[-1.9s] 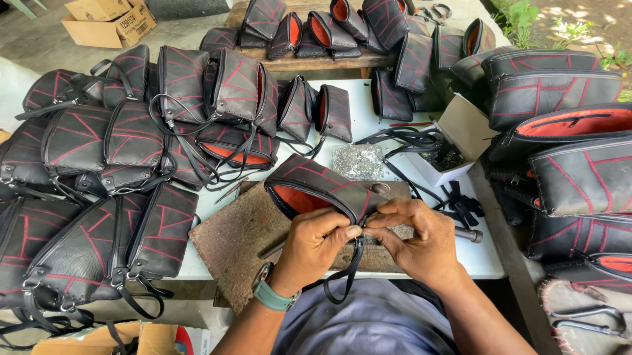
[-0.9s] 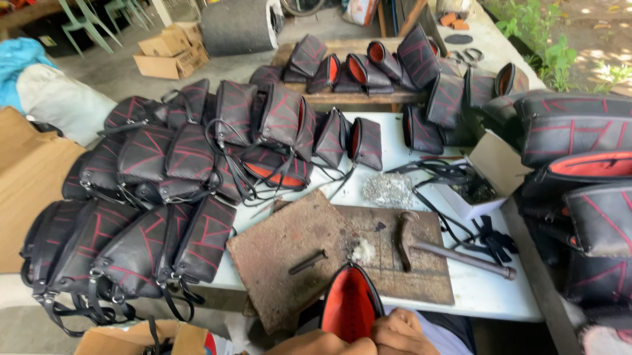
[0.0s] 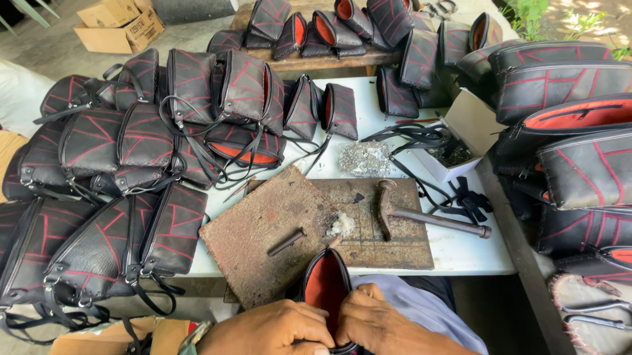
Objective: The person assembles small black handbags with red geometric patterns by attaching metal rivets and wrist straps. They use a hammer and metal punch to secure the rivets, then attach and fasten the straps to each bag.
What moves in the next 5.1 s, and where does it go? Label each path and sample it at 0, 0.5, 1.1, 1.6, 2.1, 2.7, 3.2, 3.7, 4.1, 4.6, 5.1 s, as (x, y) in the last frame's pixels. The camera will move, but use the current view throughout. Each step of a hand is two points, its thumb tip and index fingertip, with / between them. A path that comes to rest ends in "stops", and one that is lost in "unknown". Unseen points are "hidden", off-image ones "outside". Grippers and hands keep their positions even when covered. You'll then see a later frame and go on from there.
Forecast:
black pouch with wrist strap: (326, 286) (366, 215) (357, 224) (362, 226) (355, 230) (357, 234) (319, 208) (317, 212) (321, 213) (316, 210) (328, 203)
left hand: outside/(323, 352) (350, 211)/(351, 202) (351, 216)/(353, 210) (356, 225)/(357, 214) (351, 215)/(354, 217) (355, 219)/(358, 220) (307, 207)/(304, 211) (301, 210)/(296, 222) (307, 216)/(306, 219) (301, 200)/(296, 211) (312, 198)/(311, 203)
right hand: (352, 351)/(347, 346) (419, 206)/(435, 196) (376, 217)/(382, 191) (372, 203)/(379, 189) (370, 220)/(365, 208) (367, 220)/(364, 209) (436, 168)/(439, 150) (441, 155)/(440, 150) (439, 163)/(442, 159) (437, 165)/(444, 158) (446, 169)/(445, 165)

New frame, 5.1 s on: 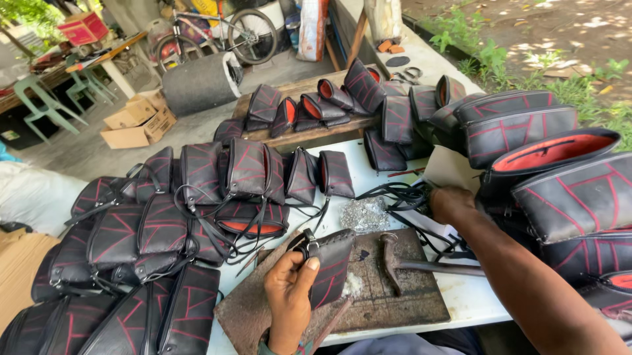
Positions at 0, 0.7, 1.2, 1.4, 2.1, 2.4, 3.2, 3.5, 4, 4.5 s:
black pouch with wrist strap: (329, 264) (341, 260) (363, 247) (365, 247) (342, 265) (346, 285) (335, 341) outside outside outside
square brown board: (267, 306) (267, 306) (267, 306) (267, 306) (267, 306) (267, 306) (267, 306) (267, 306) (275, 304) (286, 272)
left hand: (314, 261)/(313, 266) (328, 261)/(327, 266) (348, 252)/(346, 254) (355, 263)/(357, 265) (371, 295)/(367, 288) (378, 310)/(371, 308) (313, 316)/(303, 318) outside outside/(259, 336) (259, 319)/(265, 293)
right hand: (444, 213)/(443, 208) (434, 188)/(430, 185) (386, 262)/(384, 255) (370, 271)/(377, 246) (386, 287)/(398, 244) (383, 298)/(392, 264) outside/(380, 346) outside outside outside

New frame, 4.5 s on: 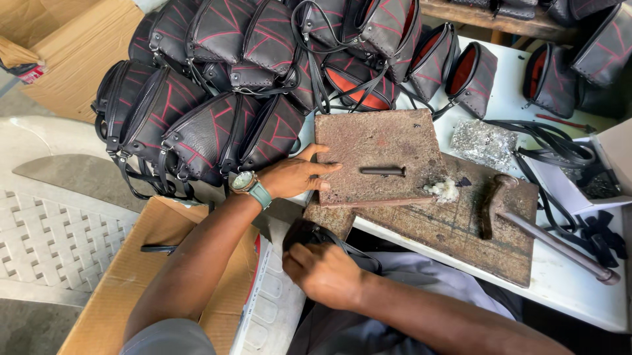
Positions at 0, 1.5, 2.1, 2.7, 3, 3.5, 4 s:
black pouch with wrist strap: (311, 242) (335, 238) (327, 236) (327, 241) (318, 231) (320, 248) (321, 230)
claw hammer: (533, 229) (533, 229) (514, 215) (453, 145) (477, 95) (393, 193) (522, 215)
metal punch: (382, 172) (294, 206) (301, 211) (301, 221) (290, 215) (295, 230) (303, 208)
left hand: (326, 188)/(338, 168) (313, 212)/(312, 206) (314, 219)/(313, 210) (317, 220)/(313, 215) (310, 218)/(303, 216) (311, 224)/(309, 213) (307, 214)/(304, 204)
right hand: (300, 275)/(293, 264) (325, 263)/(307, 246) (515, 226)/(531, 215) (416, 170)/(421, 157) (450, 145)/(462, 131) (411, 208)/(405, 186) (512, 233)/(523, 209)

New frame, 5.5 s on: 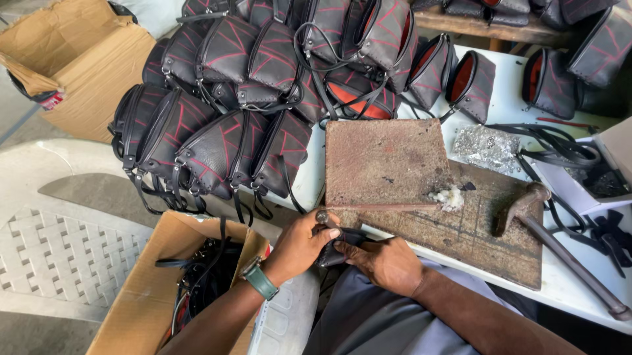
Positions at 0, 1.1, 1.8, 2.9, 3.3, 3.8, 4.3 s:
black pouch with wrist strap: (341, 248) (344, 249) (341, 248) (320, 243) (313, 247) (409, 250) (463, 224)
claw hammer: (553, 245) (583, 172) (372, 214) (551, 242) stops
metal punch: (322, 219) (342, 228) (336, 226) (306, 211) (326, 188) (383, 169) (376, 173)
left hand: (337, 230)/(336, 221) (343, 239)/(341, 230) (337, 239)/(338, 230) (322, 226)/(321, 215) (337, 201)/(327, 196) (375, 171)/(380, 161) (437, 214)/(455, 191)
right hand: (352, 266)/(337, 245) (550, 185)/(563, 185) (402, 217)/(403, 207) (328, 266)/(309, 251) (331, 269)/(336, 264) (457, 262)/(468, 243) (492, 261)/(503, 235)

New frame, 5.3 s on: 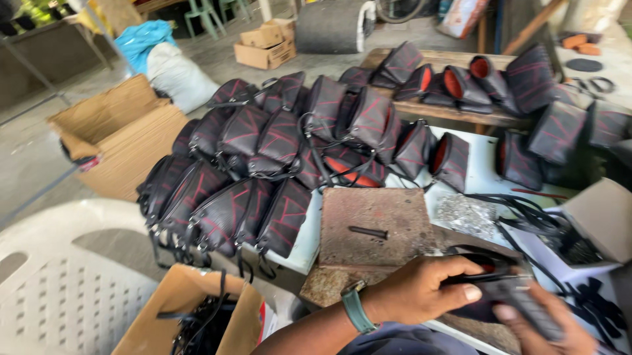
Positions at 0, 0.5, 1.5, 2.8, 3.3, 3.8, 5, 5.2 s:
black pouch with wrist strap: (494, 291) (391, 192) (436, 105) (436, 137) stops
black pouch without strap: (518, 161) (518, 161) (518, 161) (535, 157) (604, 236) (452, 241) (464, 287) (463, 287)
white marker pen with black cap: hidden hidden hidden hidden hidden hidden (567, 208) (548, 205)
left hand: (474, 296)/(477, 282) (349, 213)/(338, 191) (421, 118)/(413, 112) (521, 165)/(513, 149) (519, 257)/(516, 225) (444, 246)/(429, 217) (450, 279)/(445, 257) (451, 281)/(447, 261)
right hand: (502, 310)/(520, 282) (542, 301)/(554, 264) (518, 306)/(517, 286) (519, 305)/(518, 296) (559, 252)/(578, 233) (495, 307)/(504, 279) (565, 230)/(579, 229) (549, 230)/(563, 224)

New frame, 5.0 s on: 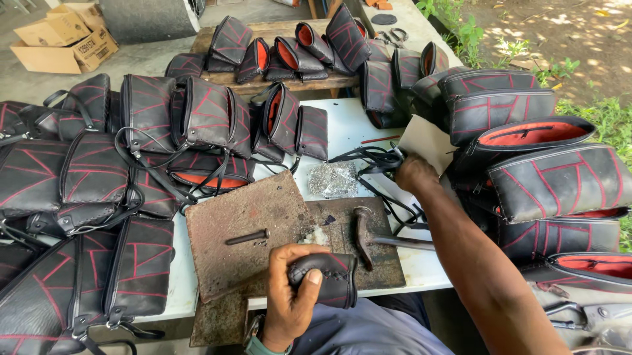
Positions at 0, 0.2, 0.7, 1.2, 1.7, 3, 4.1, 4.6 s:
black pouch without strap: (324, 279) (322, 282) (319, 285) (314, 288) (262, 249) (267, 266) (300, 229) (306, 226)
white marker pen with black cap: (397, 151) (385, 153) (420, 137) (415, 133) (409, 128) (326, 213) (394, 223) (385, 217)
small flat dark template strip: hidden hidden hidden hidden (401, 143) (316, 231) (338, 223) (332, 236)
left hand: (315, 271)/(306, 250) (316, 273)/(308, 253) (310, 279)/(304, 257) (298, 275)/(291, 255) (260, 239)/(246, 224) (279, 250)/(281, 206) (303, 226)/(308, 228) (286, 214)/(307, 207)
right hand: (401, 170)/(409, 165) (391, 173)/(399, 164) (402, 156)/(406, 156) (409, 174)/(413, 164) (398, 153)/(405, 146) (305, 249)/(300, 242) (348, 235)/(350, 225) (348, 233)/(340, 223)

